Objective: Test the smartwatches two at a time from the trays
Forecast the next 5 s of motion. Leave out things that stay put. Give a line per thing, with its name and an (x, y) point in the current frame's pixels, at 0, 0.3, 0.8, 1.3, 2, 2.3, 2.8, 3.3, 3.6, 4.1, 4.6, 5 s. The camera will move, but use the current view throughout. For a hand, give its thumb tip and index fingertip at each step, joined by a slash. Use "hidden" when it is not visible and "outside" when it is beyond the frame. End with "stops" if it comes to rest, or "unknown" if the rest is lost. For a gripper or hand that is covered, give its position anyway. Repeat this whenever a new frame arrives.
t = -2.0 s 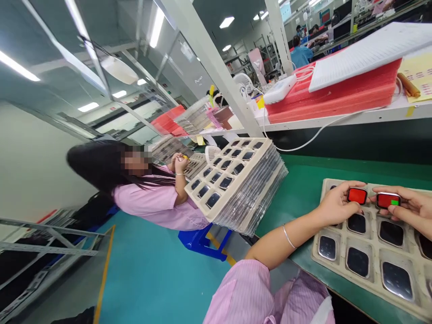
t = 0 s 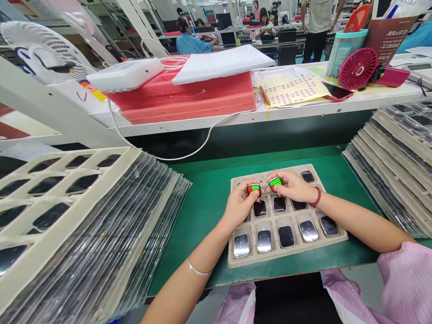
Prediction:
square smartwatch with pink case: (254, 190) (254, 189) (255, 187) (254, 185) (253, 186) (253, 186) (252, 185) (251, 183) (252, 182) (244, 177) (255, 183) (256, 187)
square smartwatch with pink case: (275, 183) (275, 183) (275, 183) (275, 179) (274, 180) (276, 181) (272, 181) (272, 177) (273, 176) (279, 165) (276, 178) (275, 182)
left hand: (261, 189)/(260, 182) (261, 190)/(260, 181) (254, 183)/(259, 178) (259, 189)/(258, 173) (257, 187)/(257, 174) (257, 194)/(257, 174) (257, 194)/(257, 176) (260, 191)/(251, 168) (261, 189)/(253, 172) (241, 172)/(255, 176) (261, 189)/(257, 175) (261, 190)/(260, 174)
right hand: (274, 188)/(266, 183) (275, 190)/(267, 185) (274, 189)/(267, 185) (275, 187)/(265, 177) (275, 185)/(264, 177) (274, 188)/(266, 179) (275, 188)/(263, 177) (274, 189)/(263, 167) (271, 187)/(265, 167) (280, 159)/(270, 173) (273, 189)/(267, 178) (272, 189)/(268, 180)

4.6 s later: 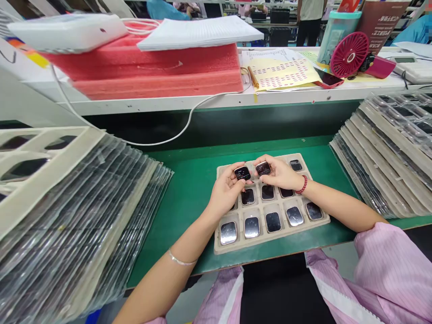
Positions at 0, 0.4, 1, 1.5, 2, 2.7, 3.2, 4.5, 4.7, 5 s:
square smartwatch with pink case: (242, 174) (243, 177) (243, 176) (242, 177) (239, 174) (200, 267) (248, 172) (213, 220) (201, 237) (243, 205)
square smartwatch with pink case: (263, 168) (263, 172) (263, 171) (263, 171) (262, 171) (265, 192) (307, 285) (364, 217) (369, 211) (282, 189)
right hand: (260, 180)/(255, 169) (260, 180)/(256, 170) (262, 178)/(255, 171) (262, 179)/(253, 172) (262, 179)/(254, 169) (278, 189)/(261, 179) unknown

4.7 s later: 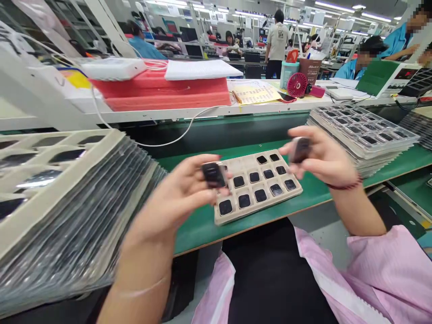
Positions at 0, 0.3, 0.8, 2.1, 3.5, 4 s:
square smartwatch with pink case: (213, 175) (234, 177) (221, 164) (231, 160) (226, 161) (233, 156)
square smartwatch with pink case: (300, 149) (262, 164) (246, 160) (242, 161) (246, 163) (247, 161)
left hand: (228, 194)/(227, 162) (241, 177)/(242, 170) (231, 170)/(230, 161) (229, 165)/(232, 160) stops
right hand: (286, 161)/(277, 142) (258, 166)/(252, 159) (247, 168)/(239, 158) (244, 163)/(236, 161) (244, 165)/(239, 161) (263, 158)/(263, 160)

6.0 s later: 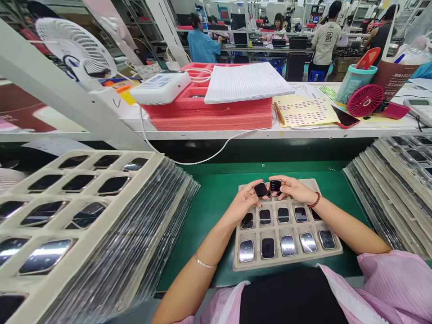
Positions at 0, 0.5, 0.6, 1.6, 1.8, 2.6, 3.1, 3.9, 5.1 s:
left hand: (262, 196)/(264, 181) (259, 190)/(263, 179) (260, 191)/(262, 178) (264, 193)/(264, 191) (265, 194)/(265, 191) (266, 194)/(265, 192) (264, 198)/(261, 185) stops
right hand: (276, 190)/(268, 180) (278, 185)/(270, 180) (278, 183)/(271, 182) (275, 190)/(272, 187) (275, 190)/(273, 187) (274, 192)/(270, 191) (277, 195)/(268, 182) (279, 198)/(267, 186) (277, 196)/(269, 186)

